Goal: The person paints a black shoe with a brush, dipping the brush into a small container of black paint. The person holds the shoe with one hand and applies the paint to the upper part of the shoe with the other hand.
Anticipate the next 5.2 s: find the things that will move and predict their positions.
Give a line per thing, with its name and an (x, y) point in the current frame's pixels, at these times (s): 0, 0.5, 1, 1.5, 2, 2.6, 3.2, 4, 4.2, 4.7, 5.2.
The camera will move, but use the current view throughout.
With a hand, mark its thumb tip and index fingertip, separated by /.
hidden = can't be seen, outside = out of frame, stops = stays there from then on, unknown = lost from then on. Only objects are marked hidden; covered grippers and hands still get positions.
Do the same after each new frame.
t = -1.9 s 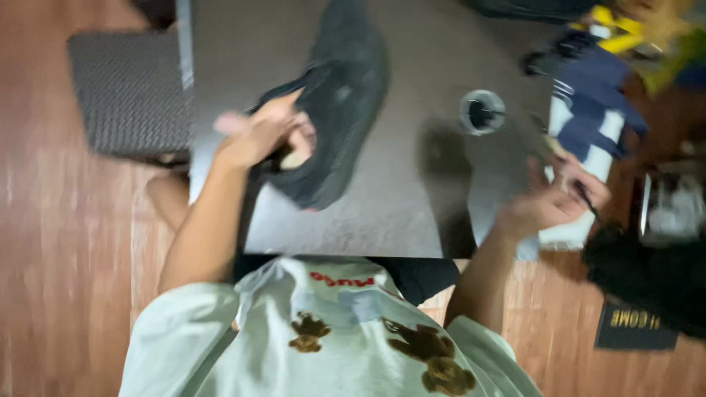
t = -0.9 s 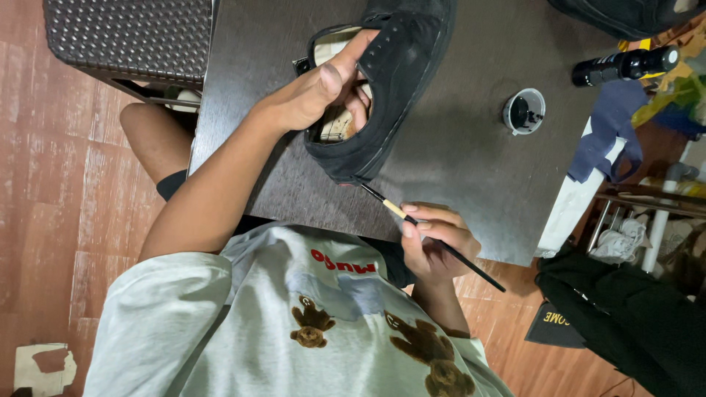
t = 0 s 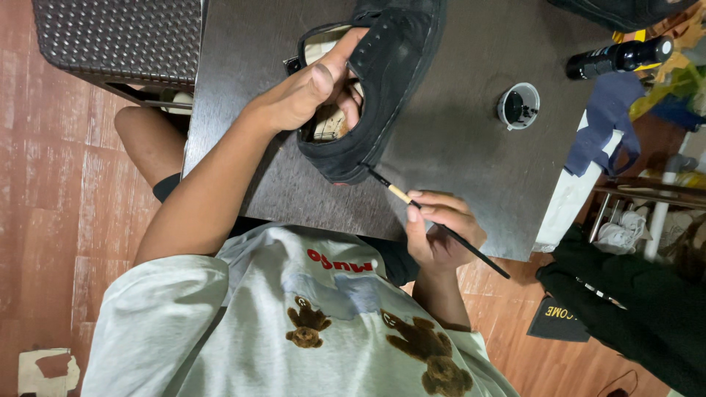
thin black paintbrush: (435, 221) (422, 227) (420, 229) (442, 208) (412, 229) (377, 239) (378, 238) (387, 240) (409, 223) (379, 240) (427, 214)
left hand: (315, 77)/(392, 43) (315, 74)/(390, 43) (317, 72)/(393, 40) (318, 70)/(392, 46) (311, 68)/(384, 42) (303, 65)/(374, 34) (310, 67)/(381, 40) (307, 68)/(380, 37) (310, 67)/(383, 36) (310, 66)/(382, 37) (304, 69)/(373, 33)
right hand: (407, 209)/(421, 215) (394, 210)/(401, 216) (395, 205)/(401, 217) (414, 189)/(421, 196) (388, 205)/(396, 214) (358, 222)/(363, 224) (364, 217)/(364, 222) (363, 211)/(373, 216) (387, 203)/(392, 208) (360, 214)/(370, 222) (405, 194)/(411, 199)

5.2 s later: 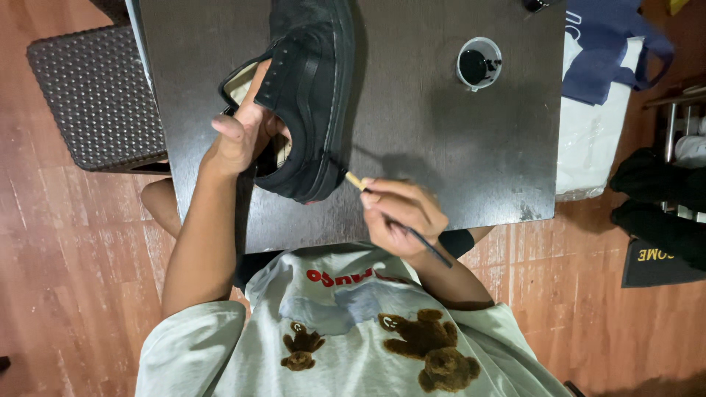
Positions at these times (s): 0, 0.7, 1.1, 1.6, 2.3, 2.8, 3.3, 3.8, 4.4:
thin black paintbrush: (388, 210) (390, 208) (380, 218) (385, 228) (381, 227) (372, 238) (579, 96) (542, 87) (566, 110)
left hand: (212, 122)/(288, 57) (213, 126)/(277, 51) (216, 129)/(283, 54) (218, 130)/(291, 57) (219, 130)/(293, 56) (221, 130)/(301, 60) (233, 125)/(279, 54) (223, 127)/(297, 53) (275, 115)/(279, 59)
right hand: (363, 196)/(367, 201) (363, 195)/(364, 200) (359, 205)/(356, 213) (360, 210)/(356, 217) (357, 213)/(357, 221) (361, 232)/(360, 240) (561, 88)/(579, 97) (521, 77)/(530, 82) (550, 100)/(559, 103)

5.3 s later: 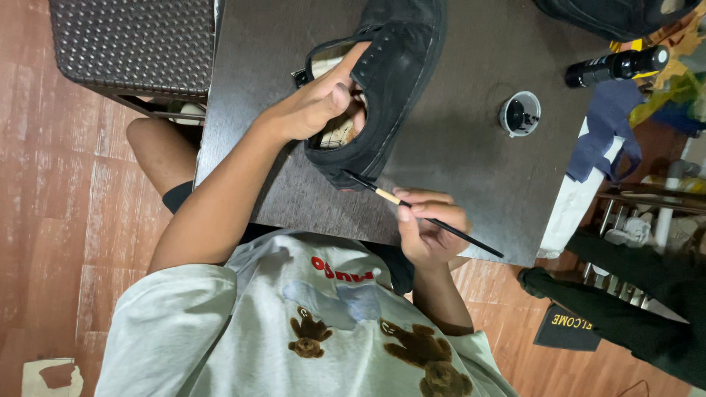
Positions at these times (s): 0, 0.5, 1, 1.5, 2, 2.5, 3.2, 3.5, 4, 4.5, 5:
thin black paintbrush: (422, 214) (412, 223) (401, 220) (403, 227) (410, 223) (402, 233) (409, 241) (404, 240) (417, 232) (417, 229) (436, 226)
right hand: (397, 209)/(414, 211) (383, 211)/(396, 217) (377, 209)/(384, 218) (377, 212)/(381, 222) (384, 210)/(389, 219) (382, 214)/(388, 223) (394, 217)/(387, 229) (385, 218)/(386, 228) (392, 211)/(393, 220) (393, 207)/(394, 217) (403, 204)/(407, 214)

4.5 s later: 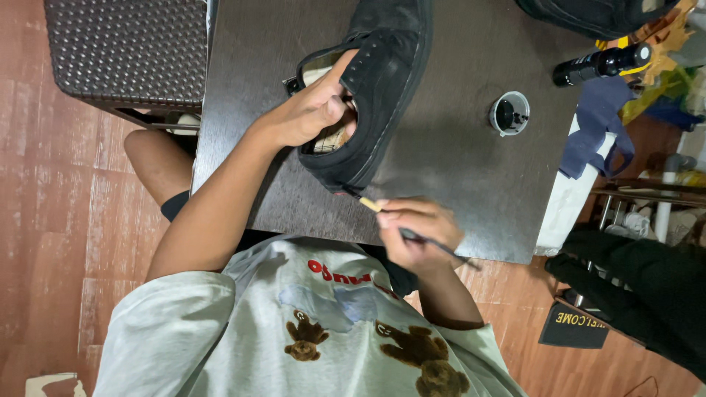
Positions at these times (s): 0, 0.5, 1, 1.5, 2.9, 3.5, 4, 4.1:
thin black paintbrush: (411, 228) (430, 225) (443, 205) (529, 196) (564, 153) (471, 242) (414, 230) (411, 224)
left hand: (337, 109)/(382, 59) (338, 108)/(382, 56) (334, 106)/(382, 56) (335, 106)/(380, 59) (320, 126)/(366, 70) (363, 105)/(390, 70) (363, 104)/(388, 85) (362, 104)/(387, 87)
right hand: (386, 208)/(389, 217) (396, 204)/(401, 213) (410, 193)/(415, 200) (520, 188)/(531, 194) (549, 137)/(557, 145) (459, 232)/(474, 233) (392, 217)/(408, 224) (389, 212)/(405, 218)

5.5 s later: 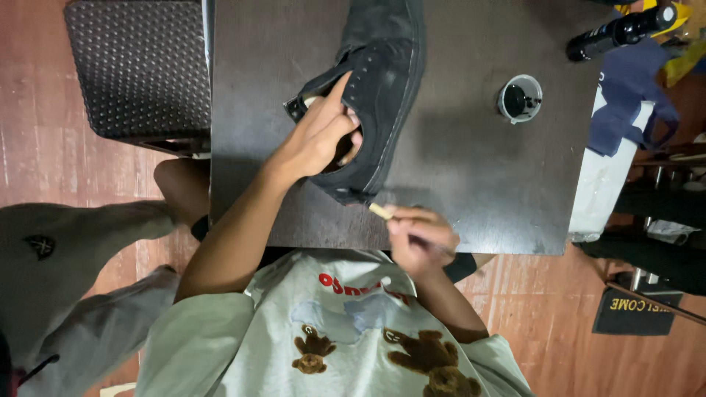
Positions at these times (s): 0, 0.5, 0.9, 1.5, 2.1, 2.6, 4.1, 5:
thin black paintbrush: (410, 229) (427, 231) (420, 232) (419, 233) (430, 232) (415, 235) (450, 222) (590, 144)
left hand: (354, 119)/(375, 103) (352, 116)/(372, 98) (352, 113)/(358, 67) (353, 113)/(361, 73) (353, 117)/(375, 101) (353, 117)/(367, 108) (353, 114)/(374, 98) (340, 121)/(365, 78)
right hand: (394, 217)/(402, 225) (403, 216)/(416, 219) (397, 214)/(401, 223) (400, 216)/(403, 224) (401, 215)/(405, 225) (390, 217)/(388, 228) (408, 201)/(413, 211) (579, 125)/(583, 132)

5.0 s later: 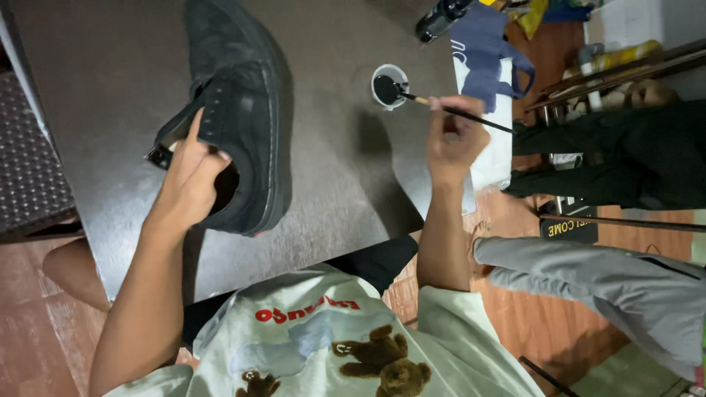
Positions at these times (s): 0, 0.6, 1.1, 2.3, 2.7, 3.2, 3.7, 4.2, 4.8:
thin black paintbrush: (453, 111) (448, 105) (404, 230) (335, 264) (332, 258) (333, 257) (310, 277) (325, 280) (352, 257)
left hand: (220, 156)/(231, 107) (223, 155)/(233, 113) (241, 153)/(257, 110) (238, 155)/(257, 122) (239, 156)/(257, 125) (237, 155)/(257, 115) (237, 156)/(258, 119) (237, 156)/(258, 121) (235, 156)/(256, 114)
right hand: (440, 98)/(445, 103) (430, 93)/(434, 98) (392, 220)/(394, 227) (306, 255)/(315, 254) (305, 251)/(315, 253) (305, 249)/(317, 253) (289, 257)/(295, 267) (305, 257)/(308, 267) (324, 240)/(326, 250)

